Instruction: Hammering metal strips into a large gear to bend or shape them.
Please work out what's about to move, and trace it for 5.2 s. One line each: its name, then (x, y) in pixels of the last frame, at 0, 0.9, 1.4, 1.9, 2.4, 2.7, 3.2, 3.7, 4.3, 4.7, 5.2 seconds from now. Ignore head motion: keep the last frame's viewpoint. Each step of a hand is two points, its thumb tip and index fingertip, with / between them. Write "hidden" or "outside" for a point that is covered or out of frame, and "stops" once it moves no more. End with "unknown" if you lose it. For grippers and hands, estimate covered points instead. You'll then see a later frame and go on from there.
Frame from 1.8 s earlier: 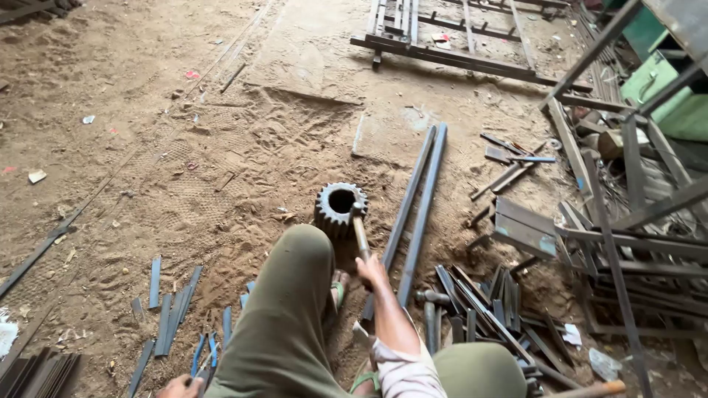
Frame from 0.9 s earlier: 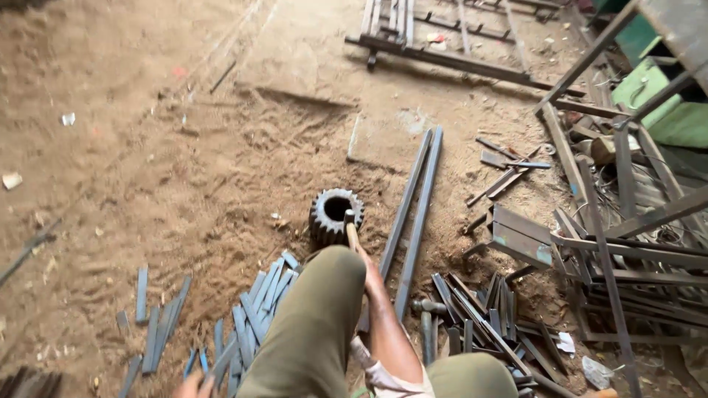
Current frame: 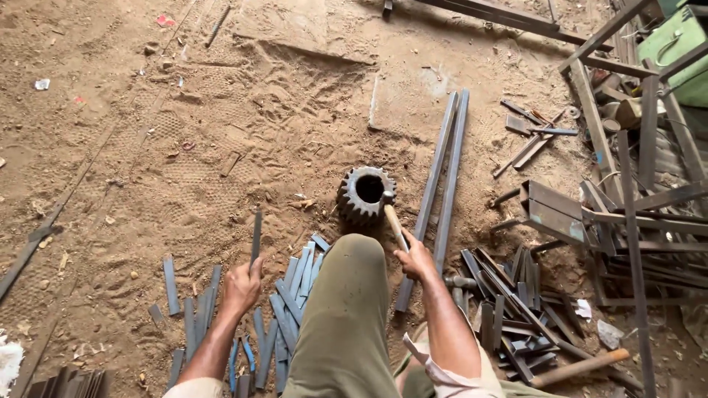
wooden-handled hammer: (395, 226) (400, 211) (403, 219) (404, 219) (404, 221) (401, 223) (400, 224) (403, 220) (403, 252) (407, 253) (410, 255)
flat blue-grey metal strip: (256, 243) (378, 148) (363, 201) (375, 186) (374, 194) (376, 195) (381, 188) (362, 203) (362, 192) (395, 225) (416, 194)
left hand: (258, 262)/(258, 278) (385, 167)/(387, 168) (368, 205)/(369, 208) (372, 185)/(377, 188) (369, 193)/(376, 195) (377, 196)/(380, 200) (381, 182)/(385, 189) (358, 218)/(361, 222) (354, 209)/(353, 210) (381, 209)/(388, 204) (407, 222)/(406, 219)
right hand: (395, 253)/(404, 227) (403, 240)/(408, 220) (407, 247)/(411, 224) (409, 247)/(413, 224) (408, 250)/(412, 227) (408, 253)/(412, 229) (407, 254)/(411, 230) (409, 250)/(413, 228) (411, 277)/(418, 266) (409, 242)/(419, 219) (411, 208)/(407, 207)

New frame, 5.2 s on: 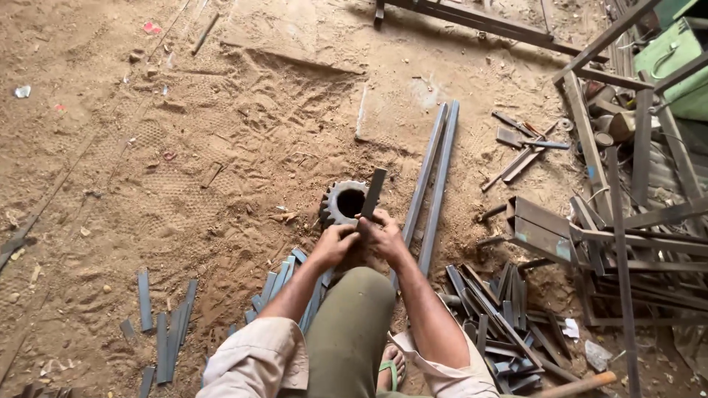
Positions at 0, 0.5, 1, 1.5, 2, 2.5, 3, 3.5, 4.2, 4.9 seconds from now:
wooden-handled hammer: (366, 261) (369, 264) (379, 254) (365, 192) (362, 188) (364, 211) (378, 228) (375, 230) (429, 238) (369, 223)
flat blue-grey metal strip: (371, 201) (328, 214) (331, 205) (335, 206) (336, 202) (332, 213) (333, 193) (340, 190) (347, 196) (346, 199)
left hand: (357, 233)/(358, 228) (324, 233)/(326, 239) (332, 221)/(333, 231) (333, 223)/(335, 238) (333, 226)/(335, 241) (331, 231)/(330, 245) (330, 210)/(327, 221) (342, 190)/(344, 203) (341, 219)/(341, 225) (341, 214)/(345, 226)
right hand: (361, 219)/(359, 216) (370, 272)/(367, 271) (384, 273)/(378, 278) (363, 224)/(371, 228) (362, 226)/(374, 222) (365, 247)/(379, 230) (373, 264)/(391, 246) (370, 265)/(383, 260) (375, 228)/(383, 222) (368, 257)/(380, 250)

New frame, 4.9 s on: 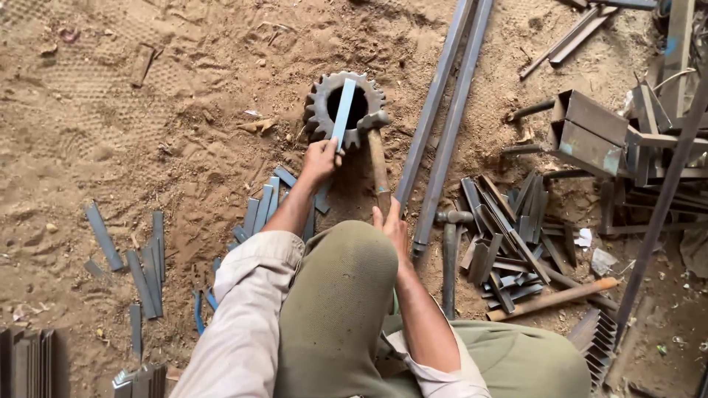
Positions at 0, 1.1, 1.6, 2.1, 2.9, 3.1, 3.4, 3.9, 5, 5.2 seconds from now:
wooden-handled hammer: (377, 160) (373, 164) (368, 162) (347, 147) (383, 169) (381, 167) (378, 165) (374, 157) (340, 126) (357, 144)
flat blue-grey metal strip: (343, 116) (310, 111) (326, 108) (329, 116) (334, 111) (338, 111) (333, 110) (309, 104) (318, 128) (317, 131)
left hand: (337, 138)/(342, 153) (322, 142)/(302, 146) (321, 142)/(321, 151) (324, 146)/(324, 154) (324, 135)/(318, 146) (332, 138)/(314, 149) (319, 132)/(324, 148) (304, 131)/(312, 147) (315, 147)/(316, 164) (313, 156)/(314, 170)
right hand: (376, 208)/(390, 195) (366, 212)/(373, 212) (361, 213)/(368, 213) (353, 197)/(365, 189) (371, 219)/(387, 212) (369, 217)/(386, 209) (368, 216)/(384, 209) (365, 211)/(373, 208) (353, 169)/(365, 152) (359, 192)/(374, 164)

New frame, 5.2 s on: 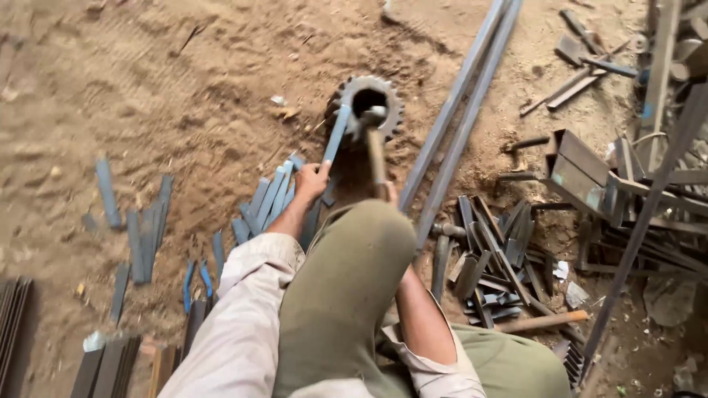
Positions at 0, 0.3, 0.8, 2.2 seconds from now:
wooden-handled hammer: (376, 155) (402, 136) (420, 150) (374, 178)
flat blue-grey metal strip: (334, 139) (269, 211) (253, 262) hidden
left hand: (329, 162)/(326, 175) (290, 220)/(279, 225) (182, 251)/(160, 245) (226, 280)/(202, 282)
right hand: (371, 199)/(388, 177) (393, 204)/(392, 185) (437, 162)/(430, 158) (376, 188)/(379, 176)

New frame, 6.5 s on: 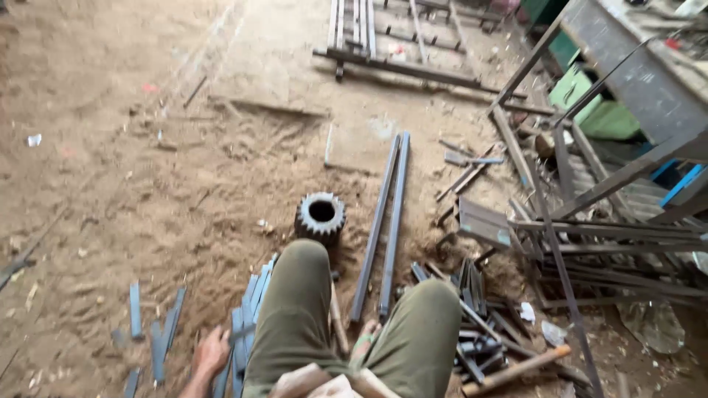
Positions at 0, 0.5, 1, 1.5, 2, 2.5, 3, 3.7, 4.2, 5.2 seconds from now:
wooden-handled hammer: (337, 315) (337, 315) (336, 331) (335, 340) (340, 358) (335, 283) (310, 253) (331, 261) (339, 263) (389, 204)
flat blue-grey metal strip: hidden hidden (272, 301) (299, 263) (304, 250) (301, 261) (300, 270) (302, 277) (239, 378) outside
left hand: (228, 329)/(224, 332) (217, 333)/(218, 335) (272, 321)/(275, 321) (297, 284)/(298, 286) (304, 260)/(311, 264) (305, 281)/(308, 296) (302, 288)/(303, 303) (301, 297)/(302, 312) outside outside

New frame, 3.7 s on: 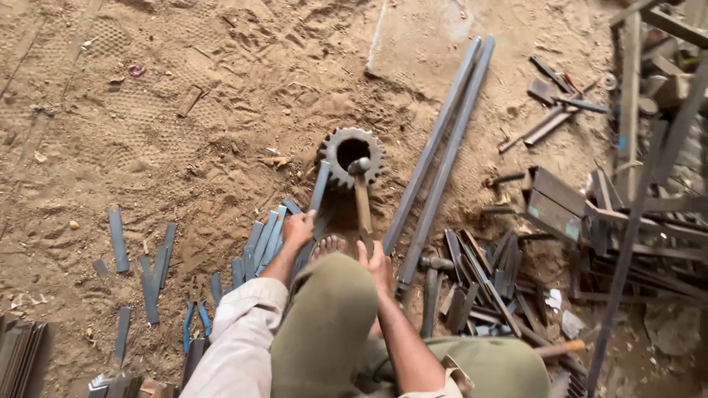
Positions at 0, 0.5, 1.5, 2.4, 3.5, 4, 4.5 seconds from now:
wooden-handled hammer: (363, 205) (370, 202) (478, 187) (404, 209) (372, 229) (368, 217) (380, 216)
flat blue-grey metal strip: (319, 190) (238, 288) (218, 321) hidden hidden hidden hidden
flat blue-grey metal strip: hidden hidden hidden (317, 192) (342, 176) (336, 194) hidden
left hand: (314, 210)/(311, 222) (239, 311)/(240, 316) (214, 357)/(221, 360) (308, 220)/(315, 226) (342, 199)/(344, 210) (332, 190)/(331, 200) (269, 212)/(265, 225)
right hand: (359, 239)/(366, 242) (367, 222)/(379, 225) (467, 212)/(478, 210) (374, 227)/(388, 224) (356, 255)/(372, 247) (356, 242)/(371, 231) (383, 228)/(385, 216)

